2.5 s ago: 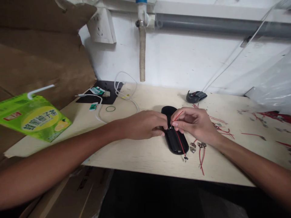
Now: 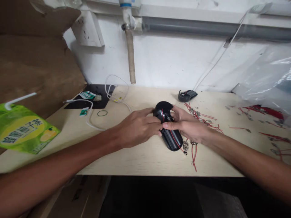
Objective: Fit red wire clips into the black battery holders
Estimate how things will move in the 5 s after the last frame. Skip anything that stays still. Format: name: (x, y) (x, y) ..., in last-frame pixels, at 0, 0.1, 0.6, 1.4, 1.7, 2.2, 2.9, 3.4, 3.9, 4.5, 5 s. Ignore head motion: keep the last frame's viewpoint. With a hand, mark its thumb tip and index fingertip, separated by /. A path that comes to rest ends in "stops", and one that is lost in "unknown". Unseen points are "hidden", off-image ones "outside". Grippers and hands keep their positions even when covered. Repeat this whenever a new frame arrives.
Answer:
black battery holder: (168, 127) (169, 125) (172, 117) hidden hidden hidden hidden hidden hidden hidden hidden
black battery holder: (187, 96) (187, 96) (187, 96) (187, 96) (187, 96) (183, 98) (144, 117) (149, 123) (155, 129) (157, 131) (159, 132)
red wire with metal clip: (163, 116) (164, 115) (168, 106) hidden hidden hidden hidden hidden hidden hidden hidden
left hand: (162, 130)/(160, 130) (162, 129)/(160, 128) (161, 123)/(166, 118) (147, 111)/(149, 112) (148, 115)/(149, 117) (146, 115)/(147, 117) (148, 111)/(148, 100) (151, 113)/(150, 102) (149, 114)/(152, 105) (149, 113)/(152, 106) (161, 124)/(159, 121)
right hand: (161, 126)/(161, 112) (162, 124)/(162, 111) (166, 118)/(166, 112) (159, 199)/(152, 186) outside (181, 104)/(174, 96) (180, 115)/(181, 117) (180, 114)/(183, 114) (179, 111)/(182, 111) (180, 108)/(181, 109) (165, 115)/(168, 117)

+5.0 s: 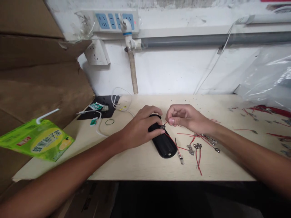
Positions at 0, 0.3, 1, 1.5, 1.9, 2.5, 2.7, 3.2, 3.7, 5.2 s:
black battery holder: (162, 137) (162, 137) (160, 137) (160, 137) (160, 137) (162, 141) (163, 141) (164, 143) (164, 144) (160, 139)
red wire with metal clip: (166, 122) (165, 121) (162, 124) (163, 124) (159, 121) (163, 129) (160, 132) (158, 135) (159, 138) hidden
left hand: (164, 129)/(161, 127) (161, 124)/(160, 127) (155, 120)/(155, 127) (156, 120)/(155, 126) (156, 121)/(155, 126) (158, 125)/(160, 121) (156, 127)/(162, 118) (150, 128)/(162, 122) (155, 126)/(163, 124) (149, 121)/(162, 115)
right hand: (167, 121)/(170, 122) (165, 123)/(165, 118) (168, 125)/(162, 126) (174, 122)/(170, 114) (167, 128)/(160, 119) (160, 130)/(162, 131) (158, 133)/(160, 135) (155, 137)/(157, 138) (157, 137)/(158, 141) (153, 135)/(151, 122)

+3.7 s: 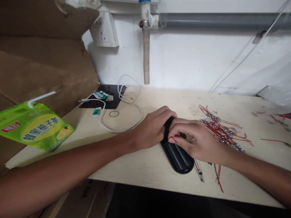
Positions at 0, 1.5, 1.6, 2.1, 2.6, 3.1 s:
black battery holder: (177, 147) (175, 141) (176, 141) (178, 139) (182, 128) (191, 114)
left hand: (167, 124)/(177, 122) (163, 117)/(180, 111) (163, 117)/(181, 111) (164, 117)/(182, 108) (165, 115)/(184, 96) (166, 108)/(170, 77)
right hand: (169, 138)/(171, 144) (165, 135)/(162, 119) (165, 135)/(162, 117) (165, 138)/(158, 115) (171, 129)/(170, 117) (183, 111)/(177, 105)

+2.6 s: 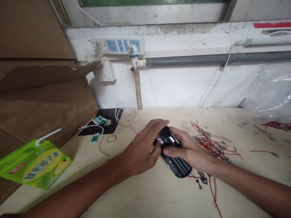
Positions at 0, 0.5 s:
black battery holder: (173, 152) (179, 137)
left hand: (158, 140)/(170, 123) (157, 134)/(157, 110)
right hand: (164, 152)/(162, 141) (172, 135)/(168, 128)

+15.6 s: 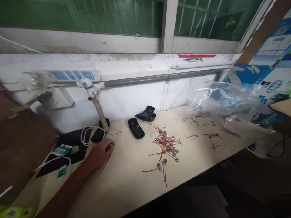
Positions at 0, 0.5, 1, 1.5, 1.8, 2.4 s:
black battery holder: hidden hidden hidden hidden (163, 96) (138, 147)
left hand: (113, 146)/(114, 146) (113, 146)/(114, 146) (113, 146)/(114, 149) (112, 147)/(113, 151) (114, 146)/(117, 148) (125, 136)/(125, 131)

